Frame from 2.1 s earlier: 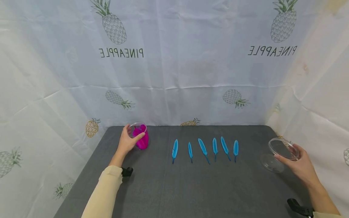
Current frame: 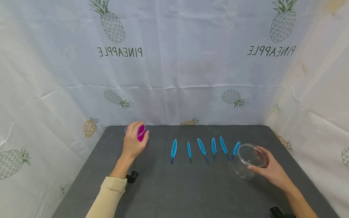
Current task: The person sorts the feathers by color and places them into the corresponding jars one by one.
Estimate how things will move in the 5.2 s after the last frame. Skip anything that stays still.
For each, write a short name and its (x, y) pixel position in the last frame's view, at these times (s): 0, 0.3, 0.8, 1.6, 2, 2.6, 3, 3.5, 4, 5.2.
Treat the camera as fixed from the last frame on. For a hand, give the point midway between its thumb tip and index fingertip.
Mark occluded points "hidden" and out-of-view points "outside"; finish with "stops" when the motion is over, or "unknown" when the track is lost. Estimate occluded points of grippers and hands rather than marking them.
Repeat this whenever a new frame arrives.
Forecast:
clear plastic jar: (248, 162) (248, 162) (248, 162) (248, 162) (248, 162) (248, 162) (248, 162) (246, 163) (243, 164) (228, 167)
blue feather: (174, 150) (174, 150) (174, 150) (174, 150) (174, 149) (175, 149) (178, 147) (177, 147) (178, 147) (184, 145)
left hand: (145, 129) (155, 134) (168, 143) (175, 155) (175, 159) (177, 159) (178, 152) (175, 144) (175, 143) (181, 138)
right hand: (257, 157) (257, 157) (256, 157) (256, 158) (256, 158) (256, 158) (256, 158) (253, 159) (250, 160) (234, 164)

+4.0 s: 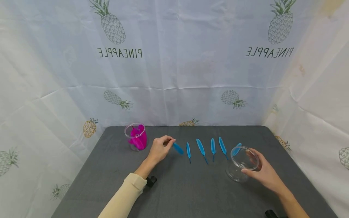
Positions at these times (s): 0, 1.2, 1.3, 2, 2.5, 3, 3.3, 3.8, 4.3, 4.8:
clear plastic jar: (242, 164) (227, 167) (226, 167) (222, 168) stops
blue feather: (177, 147) (184, 145) (185, 145) (195, 143) (204, 146) (213, 156) (218, 159) (222, 162) (220, 171) (218, 169)
left hand: (174, 143) (181, 138) (181, 137) (191, 136) (200, 139) (211, 148) (218, 152) (224, 157) (227, 162) (217, 153)
right hand: (249, 160) (233, 164) (231, 164) (226, 164) stops

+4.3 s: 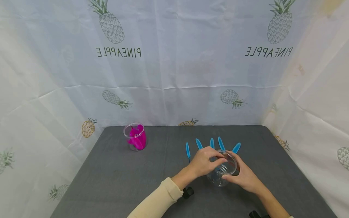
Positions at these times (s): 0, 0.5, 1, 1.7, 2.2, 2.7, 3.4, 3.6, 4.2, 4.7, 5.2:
small blue feather: (188, 151) (188, 151) (188, 151) (188, 151) (188, 151) (188, 153) (188, 151) (188, 151) (190, 150) (192, 149) (198, 147)
left hand: (226, 162) (217, 153) (207, 147) (196, 148) (192, 152) (191, 157) (194, 157) (194, 155) (193, 149) (196, 145) (200, 142)

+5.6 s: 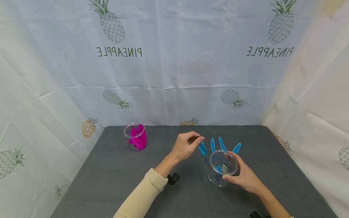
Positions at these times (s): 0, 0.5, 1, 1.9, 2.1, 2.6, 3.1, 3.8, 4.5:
clear plastic jar: (222, 168) (222, 168) (222, 169) (222, 169) (223, 169) (223, 168) (225, 169) (231, 168) (235, 167)
small blue feather: (203, 147) (211, 149) (216, 155) (220, 170) (218, 170) (218, 171) hidden hidden hidden
left hand: (204, 141) (212, 144) (219, 148) (228, 163) (226, 160) (219, 149) (214, 148) (210, 149) (209, 155)
right hand: (226, 165) (226, 165) (227, 165) (227, 165) (227, 165) (227, 165) (229, 165) (237, 165) (242, 164)

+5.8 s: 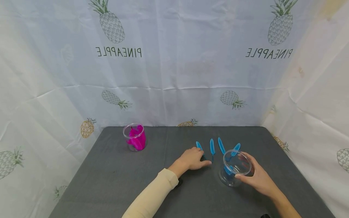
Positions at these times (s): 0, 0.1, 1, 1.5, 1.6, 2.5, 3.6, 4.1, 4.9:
clear plastic jar: (235, 168) (235, 168) (233, 169) (233, 169) (232, 169) (226, 169) stops
blue feather: (200, 147) (200, 147) (201, 149) (203, 148) (203, 149) (207, 142) (226, 159) (229, 165) (223, 170)
left hand: (208, 160) (208, 159) (202, 146) (202, 141) (202, 141) (203, 132) (225, 152) (230, 157) (222, 150)
right hand: (241, 165) (241, 165) (239, 166) (238, 165) (238, 166) (231, 165) stops

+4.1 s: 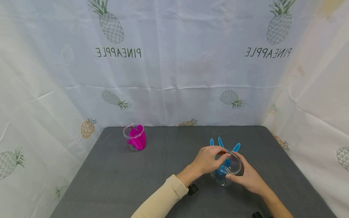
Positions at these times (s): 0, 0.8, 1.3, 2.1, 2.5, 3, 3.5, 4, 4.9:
clear plastic jar: (226, 168) (226, 168) (230, 169) (235, 169) (236, 169) (236, 169) (236, 169) (236, 169) (225, 170)
left hand: (230, 157) (222, 150) (218, 146) (217, 153) (219, 158) (216, 161) (214, 161) (216, 157) (205, 143)
right hand: (232, 164) (231, 164) (236, 166) (242, 166) unknown

